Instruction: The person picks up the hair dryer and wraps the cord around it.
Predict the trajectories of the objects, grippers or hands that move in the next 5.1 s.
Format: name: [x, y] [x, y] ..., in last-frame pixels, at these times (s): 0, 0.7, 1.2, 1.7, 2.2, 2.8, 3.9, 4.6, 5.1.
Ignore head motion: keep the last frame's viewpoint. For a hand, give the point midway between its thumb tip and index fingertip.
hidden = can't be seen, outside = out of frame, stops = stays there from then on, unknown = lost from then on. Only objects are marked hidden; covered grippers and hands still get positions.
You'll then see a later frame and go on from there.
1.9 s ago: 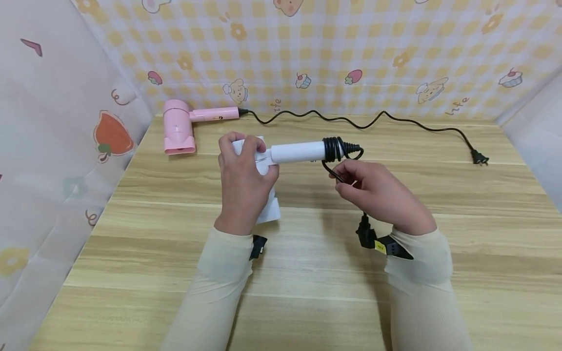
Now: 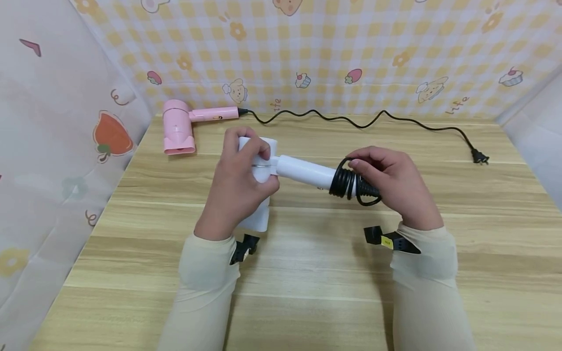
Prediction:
white hair dryer with black cord: [277, 170] [269, 161] [269, 157] [273, 159] [278, 163] [289, 171] [288, 175] stops
left hand: [265, 168] [257, 161] [260, 158] [265, 157] [271, 159] [281, 166] [281, 167] [283, 170] [255, 155]
right hand: [348, 161] [336, 172] [324, 175] [320, 178] [321, 180] [334, 186] [329, 192] [331, 188] [327, 180]

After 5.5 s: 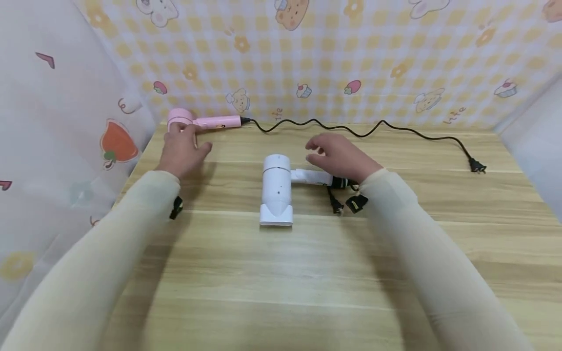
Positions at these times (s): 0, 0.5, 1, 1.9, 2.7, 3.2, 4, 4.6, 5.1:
pink hair dryer with black cord: [191, 125] [194, 125] [200, 132] [222, 145] [226, 146] [225, 140] [225, 140] [250, 154] [266, 165]
left hand: [201, 134] [193, 128] [195, 140] [222, 146] [224, 140] [226, 136] [225, 134] [246, 151] [259, 162]
right hand: [303, 152] [293, 141] [295, 143] [304, 156] [316, 144] [327, 132] [342, 139] [345, 164] [331, 178]

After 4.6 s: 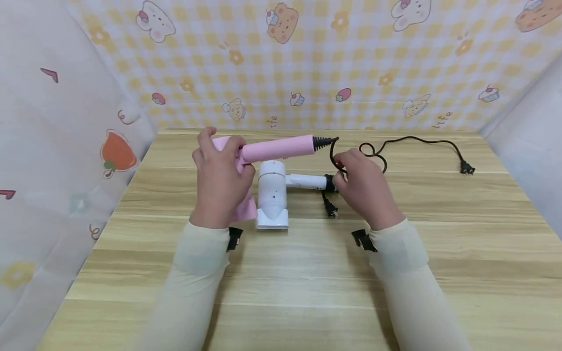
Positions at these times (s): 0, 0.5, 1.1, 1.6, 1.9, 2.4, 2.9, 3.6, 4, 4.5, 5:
pink hair dryer with black cord: [243, 158] [258, 168] [264, 172] [263, 175] [262, 174] [261, 174] [262, 176] [267, 179] [264, 176] [258, 172] [256, 171]
left hand: [241, 156] [254, 166] [259, 169] [257, 172] [256, 172] [256, 171] [258, 175] [266, 178] [263, 175] [256, 171] [255, 169]
right hand: [335, 167] [322, 180] [329, 189] [333, 180] [336, 172] [337, 166] [335, 171] [336, 177] [331, 181] [327, 190] [330, 185]

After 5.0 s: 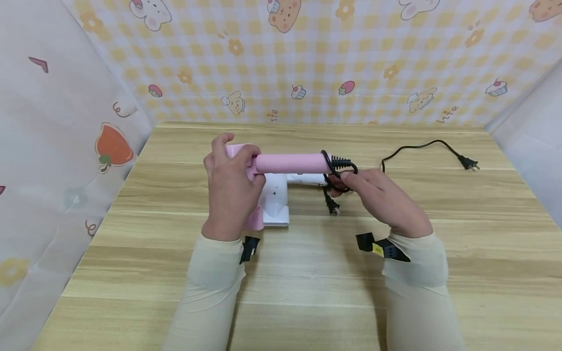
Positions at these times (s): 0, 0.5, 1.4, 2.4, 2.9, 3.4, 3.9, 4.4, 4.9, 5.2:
pink hair dryer with black cord: [256, 168] [257, 166] [260, 167] [263, 167] [267, 167] [268, 169] [270, 170] [269, 170] [268, 166] [266, 165]
left hand: [255, 165] [255, 164] [254, 163] [258, 163] [264, 164] [266, 166] [269, 169] [268, 169] [268, 166] [266, 163]
right hand: [334, 183] [332, 184] [333, 189] [345, 166] [347, 160] [345, 165] [346, 169] [341, 174] [340, 178] [340, 179]

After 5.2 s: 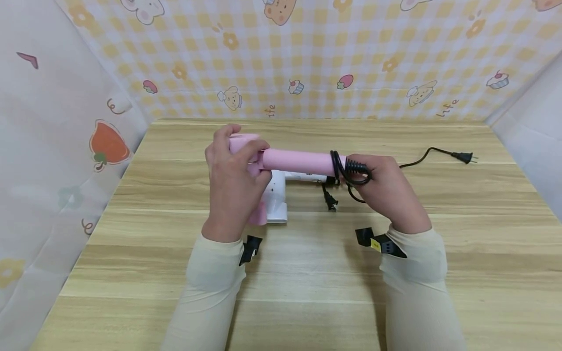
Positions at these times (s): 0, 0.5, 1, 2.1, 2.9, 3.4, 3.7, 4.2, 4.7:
left hand: [262, 160] [259, 157] [254, 155] [250, 154] [259, 155] [262, 156] [262, 156] [264, 157] [267, 159]
right hand: [338, 175] [333, 174] [330, 181] [327, 187] [337, 169] [341, 164] [342, 161] stops

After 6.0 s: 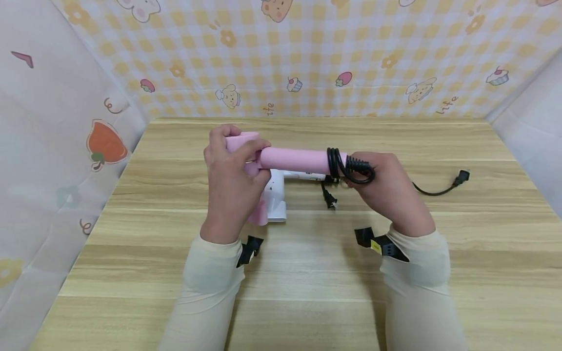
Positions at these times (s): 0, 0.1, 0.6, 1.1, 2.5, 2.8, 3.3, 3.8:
right hand: [339, 179] [337, 179] [328, 182] [325, 189] [339, 166] stops

